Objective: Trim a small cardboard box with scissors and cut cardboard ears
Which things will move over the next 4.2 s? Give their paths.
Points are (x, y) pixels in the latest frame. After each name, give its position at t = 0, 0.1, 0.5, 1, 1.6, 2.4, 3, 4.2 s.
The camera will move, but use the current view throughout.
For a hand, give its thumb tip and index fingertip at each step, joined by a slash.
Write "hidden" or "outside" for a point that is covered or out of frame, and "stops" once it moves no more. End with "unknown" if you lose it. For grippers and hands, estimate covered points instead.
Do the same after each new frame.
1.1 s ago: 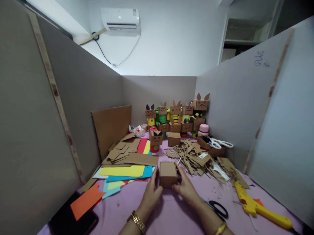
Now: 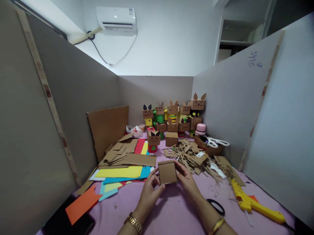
small cardboard box: (167, 172) (167, 172) (166, 170) (167, 168) (162, 168) (163, 175) (160, 176) (162, 173)
left hand: (165, 185)/(159, 187) (164, 184)/(158, 187) (161, 183)/(161, 184) (158, 184)/(158, 185) (161, 183)/(156, 181) (159, 185)/(156, 166) (150, 177)/(153, 168) (153, 174)/(156, 171)
right hand: (175, 170)/(174, 161) (175, 170)/(174, 161) (176, 172)/(175, 162) (177, 171)/(176, 166) (175, 172)/(177, 174) (167, 190)/(169, 163) (168, 187)/(169, 177) (171, 186)/(168, 167)

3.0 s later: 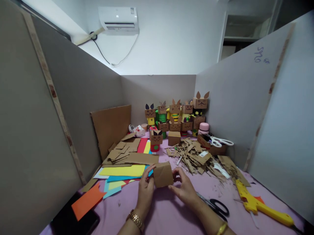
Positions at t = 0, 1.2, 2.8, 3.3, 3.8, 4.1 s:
small cardboard box: (163, 175) (164, 171) (162, 176) (161, 177) (155, 181) (147, 179)
left hand: (153, 176)/(156, 167) (156, 173)/(158, 170) (153, 171)/(153, 163) (154, 169)/(163, 169) (153, 173)/(162, 171) (146, 177)/(155, 175)
right hand: (171, 186)/(172, 176) (174, 185)/(170, 166) (171, 188)/(170, 163) (170, 190)/(169, 165) (166, 197)/(168, 165) (163, 197)/(167, 165)

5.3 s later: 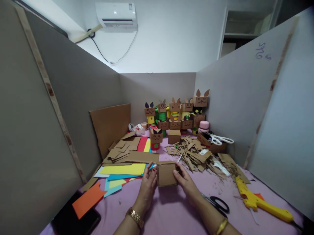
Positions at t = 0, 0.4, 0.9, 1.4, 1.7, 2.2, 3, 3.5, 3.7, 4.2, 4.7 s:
small cardboard box: (167, 174) (169, 171) (172, 176) (172, 175) (170, 175) (167, 172) (172, 166) (167, 169) stops
left hand: (154, 169)/(152, 162) (159, 172)/(154, 163) (164, 182)/(161, 165) (165, 183)/(161, 168) (163, 181)/(159, 171) (158, 170)/(157, 166) (155, 168)/(158, 165) (162, 176)/(156, 162) (160, 174)/(154, 162) (163, 178)/(155, 160) (163, 177)/(155, 161)
right hand: (174, 170)/(173, 162) (178, 166)/(174, 163) (177, 167)/(172, 166) (184, 171)/(180, 164) (183, 178)/(180, 168) (176, 168)/(172, 165) (174, 171)/(177, 161) (173, 172)/(177, 160) (172, 175)/(175, 159) (169, 184)/(172, 161) (171, 180)/(175, 159)

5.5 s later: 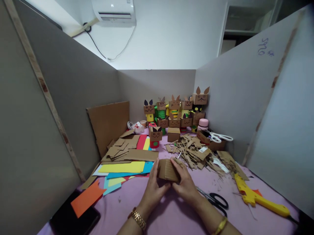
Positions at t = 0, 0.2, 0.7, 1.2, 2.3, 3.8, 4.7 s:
small cardboard box: (168, 170) (168, 170) (169, 172) (170, 163) (173, 170) (171, 182) (172, 178)
left hand: (169, 182)/(158, 160) (167, 178)/(158, 160) (160, 171)/(160, 163) (164, 175)/(163, 164) (167, 158)/(168, 158) (165, 167)/(167, 169) (169, 172)/(167, 167)
right hand: (174, 183)/(170, 159) (171, 181)/(171, 158) (173, 171)/(173, 156) (175, 165)/(175, 154) (177, 166)/(176, 154) (175, 177)/(173, 168) (179, 170)/(177, 163)

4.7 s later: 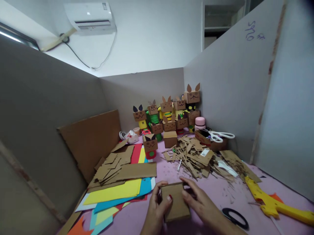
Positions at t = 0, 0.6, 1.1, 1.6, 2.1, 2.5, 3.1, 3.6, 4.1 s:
small cardboard box: (175, 202) (173, 205) (173, 203) (172, 200) (167, 200) (168, 201) (168, 202) (173, 204) (172, 204)
black-handled scissors: (232, 217) (222, 202) (214, 188) (195, 180) (193, 192) (191, 192) (192, 194) (192, 196) (193, 194)
left hand: (171, 195)/(167, 186) (169, 202)/(165, 188) (169, 197)/(167, 187) (164, 190)/(170, 186) (159, 188)/(169, 191) (160, 190)/(170, 192) (160, 191)/(168, 193) (164, 192)/(174, 194) (163, 193)/(173, 196)

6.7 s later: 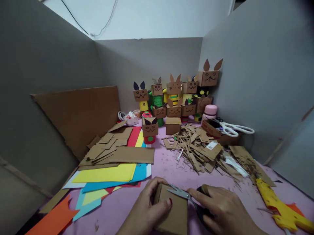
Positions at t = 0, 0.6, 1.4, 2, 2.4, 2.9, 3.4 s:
small cardboard box: (172, 209) (174, 213) (174, 212) (176, 215) stops
black-handled scissors: (190, 197) (192, 200) (192, 199) (195, 205) stops
left hand: (173, 200)/(170, 189) (175, 205)/(173, 194) (173, 207)/(172, 188) (174, 212)/(174, 190) (175, 213)/(175, 193) (176, 212)/(175, 195) (177, 212)/(175, 197)
right hand: (211, 209)/(189, 194) (212, 211)/(191, 200) (214, 210)/(191, 197) (218, 212)/(194, 201) (217, 211)/(194, 200) (216, 212)/(193, 200) (217, 215)/(192, 202)

